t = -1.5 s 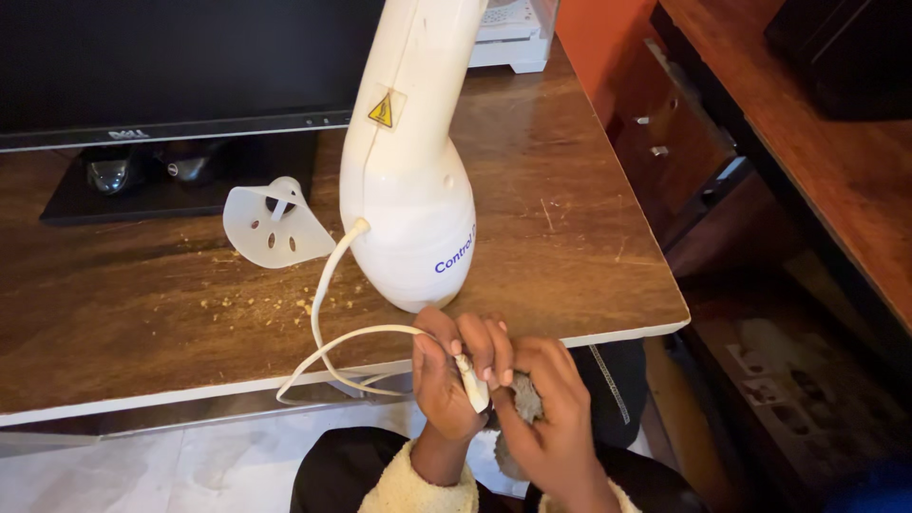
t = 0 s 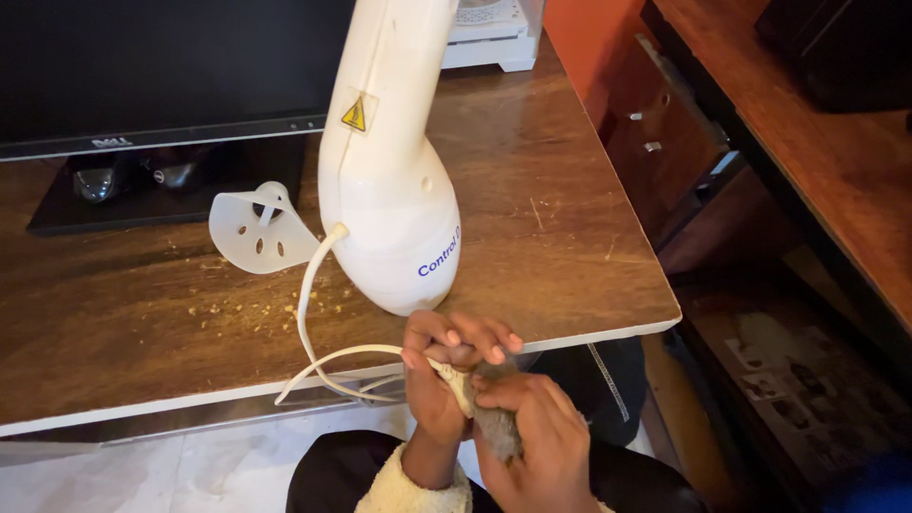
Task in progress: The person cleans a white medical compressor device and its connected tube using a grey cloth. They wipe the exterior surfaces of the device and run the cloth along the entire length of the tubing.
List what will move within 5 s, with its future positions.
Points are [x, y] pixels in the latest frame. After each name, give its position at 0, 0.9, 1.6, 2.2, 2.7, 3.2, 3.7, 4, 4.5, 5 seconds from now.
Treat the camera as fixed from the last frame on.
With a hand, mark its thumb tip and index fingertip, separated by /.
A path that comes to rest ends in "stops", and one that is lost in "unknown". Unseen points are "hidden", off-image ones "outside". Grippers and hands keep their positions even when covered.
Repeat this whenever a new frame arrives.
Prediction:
left hand: [402, 356]/[453, 344] [397, 363]/[457, 349] [391, 366]/[462, 351] [394, 369]/[462, 355] [396, 370]/[466, 361] [393, 369]/[466, 362] stops

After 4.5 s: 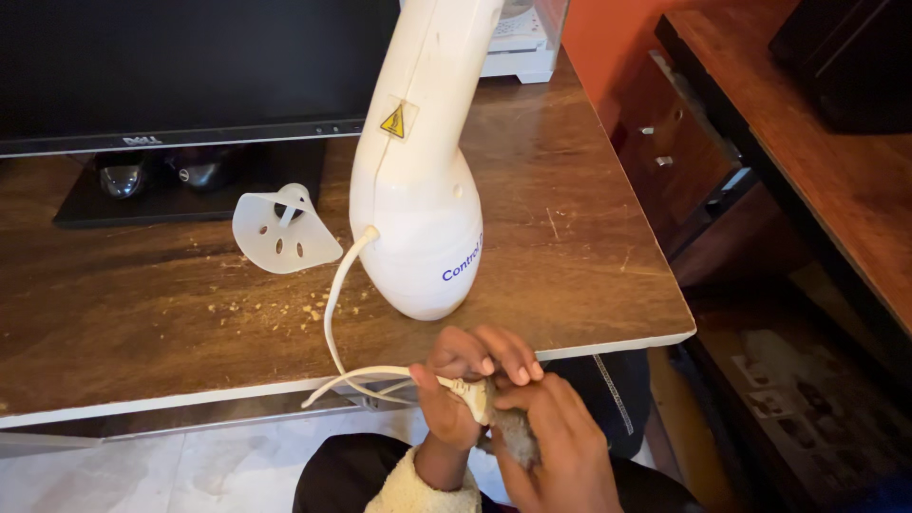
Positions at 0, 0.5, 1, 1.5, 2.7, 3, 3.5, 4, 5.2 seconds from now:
grey cloth: [513, 432] [516, 436] [524, 426] [513, 458] [535, 430] [517, 431] [517, 435] [516, 439] [515, 443]
left hand: [411, 369]/[483, 372] [414, 360]/[481, 376] [422, 355]/[477, 367] [420, 365]/[474, 375] [416, 356]/[479, 380] [420, 356]/[477, 377] [414, 353]/[469, 382] [414, 358]/[463, 385] [416, 369]/[467, 391]
right hand: [495, 431]/[506, 401] [487, 436]/[500, 406] [497, 419]/[510, 392] [503, 400]/[508, 381] [513, 420]/[520, 394] [512, 426]/[506, 394] [511, 448]/[500, 413] [503, 445]/[498, 429] [500, 450]/[495, 437]

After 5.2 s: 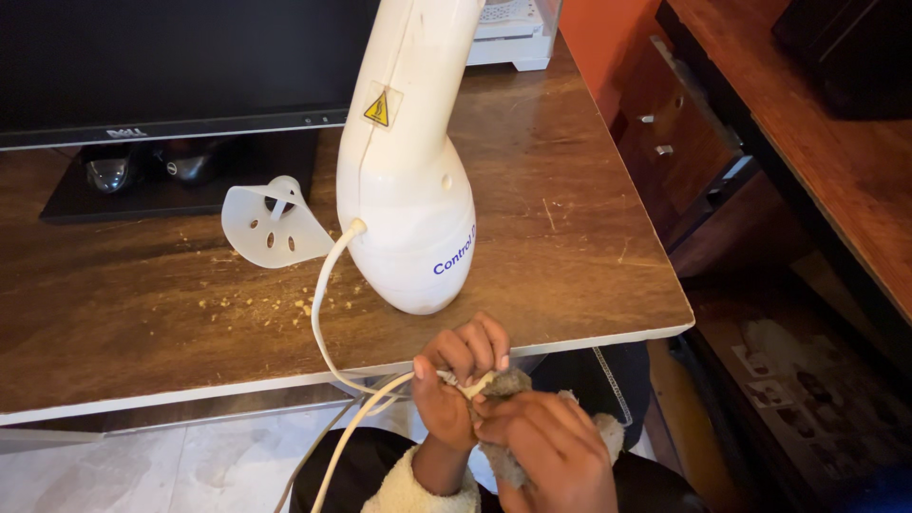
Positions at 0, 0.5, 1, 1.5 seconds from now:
white power cord with plug: [473, 385] [456, 376] [455, 378] [460, 382]
right hand: [498, 441]/[492, 428] [496, 427]/[489, 401] [500, 435]/[486, 405] [490, 441]/[484, 426]

